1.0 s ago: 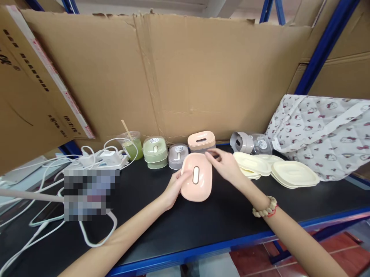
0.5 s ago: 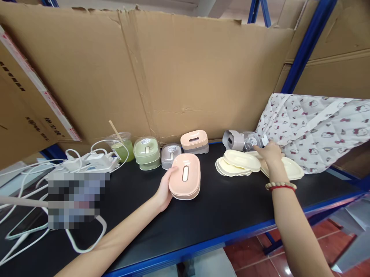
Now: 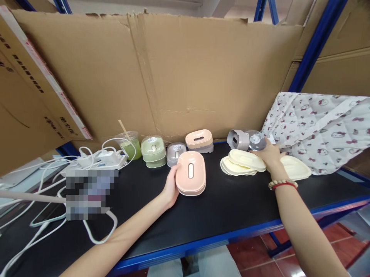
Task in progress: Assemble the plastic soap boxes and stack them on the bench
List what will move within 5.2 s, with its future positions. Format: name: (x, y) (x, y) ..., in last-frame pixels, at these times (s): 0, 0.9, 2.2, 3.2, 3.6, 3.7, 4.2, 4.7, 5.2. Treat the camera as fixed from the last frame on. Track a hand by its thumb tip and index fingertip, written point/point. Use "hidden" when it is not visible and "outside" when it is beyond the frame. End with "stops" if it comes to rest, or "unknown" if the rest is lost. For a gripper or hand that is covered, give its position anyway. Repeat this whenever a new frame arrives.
pink soap box: (191, 173) (184, 165) (191, 179) (193, 181) (198, 184) (199, 186) (200, 187) (194, 182) (187, 163)
clear lid with sticker: (257, 141) (184, 159) (191, 181) (193, 177) (198, 180) (199, 181) (200, 182) (194, 179) (187, 160)
left hand: (181, 165)/(188, 166) (182, 159)/(189, 156) (194, 173)/(188, 155) (180, 157)/(193, 160) (183, 160)/(199, 166) (184, 161)/(200, 166) (184, 162)/(203, 167) (185, 160)/(190, 158) (178, 155)/(184, 153)
right hand: (247, 150)/(264, 140) (189, 172)/(191, 150) (193, 168)/(189, 158) (193, 163)/(191, 157) (187, 176)/(187, 155) (188, 175)/(186, 156) (188, 176)/(184, 158) (196, 159)/(193, 148) (196, 158)/(190, 157)

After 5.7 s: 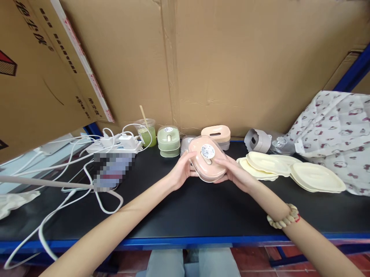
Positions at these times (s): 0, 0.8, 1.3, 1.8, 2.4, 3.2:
pink soap box: (207, 159) (208, 176) (207, 162) (208, 150) (195, 140) (192, 138)
clear lid with sticker: (208, 156) (209, 174) (207, 159) (209, 146) (195, 135) (192, 134)
left hand: (198, 150)/(202, 152) (200, 151)/(204, 159) (193, 143)/(196, 148) (211, 167)/(222, 155) (193, 148)/(201, 137) (221, 168)/(228, 165)
right hand: (210, 159)/(207, 153) (208, 167)/(205, 170) (220, 152)/(212, 147) (220, 150)/(214, 140) (236, 143)/(230, 137) (243, 160)/(245, 154)

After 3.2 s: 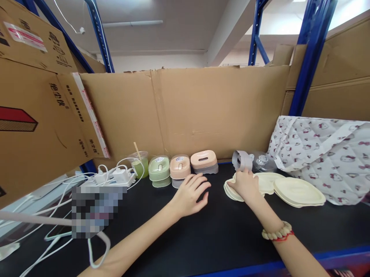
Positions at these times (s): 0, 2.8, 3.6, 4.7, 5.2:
cream soap box base: (256, 184) (202, 202) (202, 214) (186, 199) (192, 194)
gray slotted insert: (246, 160) (246, 160) (231, 160) (188, 182) (192, 192)
left hand: (206, 193)/(212, 188) (190, 185)/(196, 190) (194, 188)/(194, 198) (169, 173)/(186, 174) (185, 185)/(186, 182)

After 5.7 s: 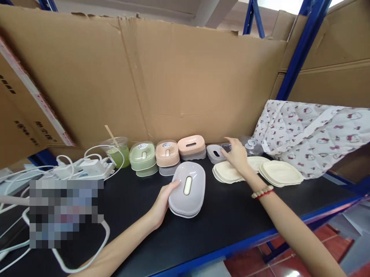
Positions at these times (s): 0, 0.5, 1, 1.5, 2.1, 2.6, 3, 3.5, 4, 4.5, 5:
cream soap box base: (187, 192) (187, 189) (180, 179) (176, 178) (184, 182) (185, 184) (190, 176) (186, 207) (156, 194) (139, 197) (139, 197)
gray slotted insert: (187, 189) (186, 188) (177, 177) (174, 176) (183, 180) (184, 182) (189, 174) (186, 203) (156, 189) (139, 193) (139, 193)
clear lid with sticker: (250, 145) (247, 144) (194, 151) (173, 172) (182, 178) (184, 180) (188, 171) (185, 199) (156, 185) (139, 188) (139, 188)
cream soap box base: (229, 171) (229, 171) (229, 171) (229, 171) (229, 171) (229, 171) (229, 171) (229, 171) (229, 171) (221, 170) (182, 173)
cream soap box base: hidden hidden hidden hidden hidden hidden hidden hidden hidden (221, 176) (187, 186)
left hand: (182, 181)/(185, 188) (183, 188)/(184, 184) (179, 173)/(182, 172) (175, 173)/(176, 166) (182, 177)/(180, 169) (181, 176)/(180, 167) (188, 181)/(175, 168) (187, 216)/(190, 186) (183, 198)/(183, 189) (176, 187)/(181, 184) (178, 173)/(186, 172)
right hand: (221, 149)/(221, 140) (245, 148)/(247, 140) (210, 147)/(210, 136) (186, 175)/(197, 171) (183, 177)/(184, 170) (183, 180)/(184, 171) (187, 167)/(189, 166) (193, 172)/(188, 169) (206, 175)/(210, 173) (210, 183)/(216, 175) (192, 188)/(189, 185)

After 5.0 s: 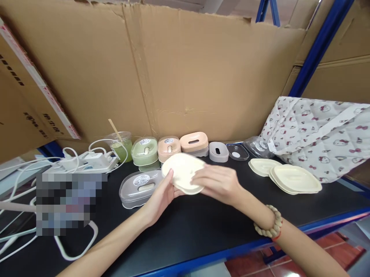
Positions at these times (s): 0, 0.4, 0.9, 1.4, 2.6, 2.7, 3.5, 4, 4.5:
cream soap box base: (184, 172) (184, 183) (183, 180) (166, 181) (181, 189) (181, 184) (179, 178) (178, 181) (178, 193)
gray slotted insert: (218, 152) (217, 151) (220, 140) (176, 167) (185, 179) (186, 175) (184, 171) (184, 174) (186, 185)
clear lid with sticker: (237, 152) (237, 152) (237, 152) (237, 152) (229, 143) (224, 142) (183, 169) (183, 176) (185, 189)
cream soap box base: (189, 185) (210, 181) stops
left hand: (180, 171)/(188, 169) (186, 177)/(182, 173) (176, 168)/(180, 162) (170, 166)/(167, 156) (176, 173)/(179, 171) (178, 173)/(180, 165) (182, 175)/(181, 161) (181, 173)/(179, 161) (186, 183)/(181, 166)
right hand: (194, 187)/(191, 184) (215, 156)/(212, 150) (218, 149)/(216, 146) (189, 194)/(183, 187) (228, 146)/(228, 137) (227, 140)/(230, 130) (199, 160)/(194, 156) (190, 170)/(188, 158) (185, 191)/(184, 169)

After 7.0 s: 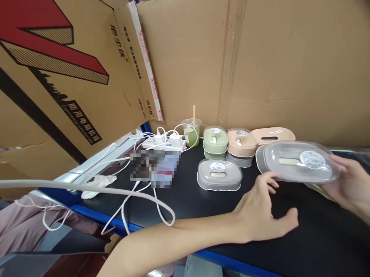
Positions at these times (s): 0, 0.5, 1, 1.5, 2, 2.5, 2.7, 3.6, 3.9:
cream soap box base: (295, 165) (278, 184) (290, 182) (318, 185) stops
gray slotted insert: (295, 162) (271, 179) (270, 174) stops
clear lid with sticker: (301, 160) (272, 174) (271, 170) (277, 168) stops
cream soap box base: (320, 188) (320, 188) (335, 185) (318, 198) (326, 223) (322, 225) (321, 223) (296, 184) (274, 163)
pink slotted insert: (272, 137) (272, 137) (272, 137) (272, 137) (272, 137) (272, 137) (272, 137) (275, 139) (283, 134)
left hand: (296, 214)/(280, 177) (293, 229)/(320, 227) (274, 202)/(285, 186) (317, 224)/(291, 193) (311, 210)/(293, 210) (311, 213)/(299, 216) (310, 212)/(299, 212) (272, 158)/(262, 163) (251, 143)/(244, 144)
right hand: (313, 153)/(297, 147) (286, 166)/(276, 170) (308, 184)/(307, 163) (297, 214)/(285, 157) (352, 163)/(363, 152) (366, 183)/outside (342, 174)/(349, 162) (283, 147)/(275, 145) (285, 144)/(279, 140)

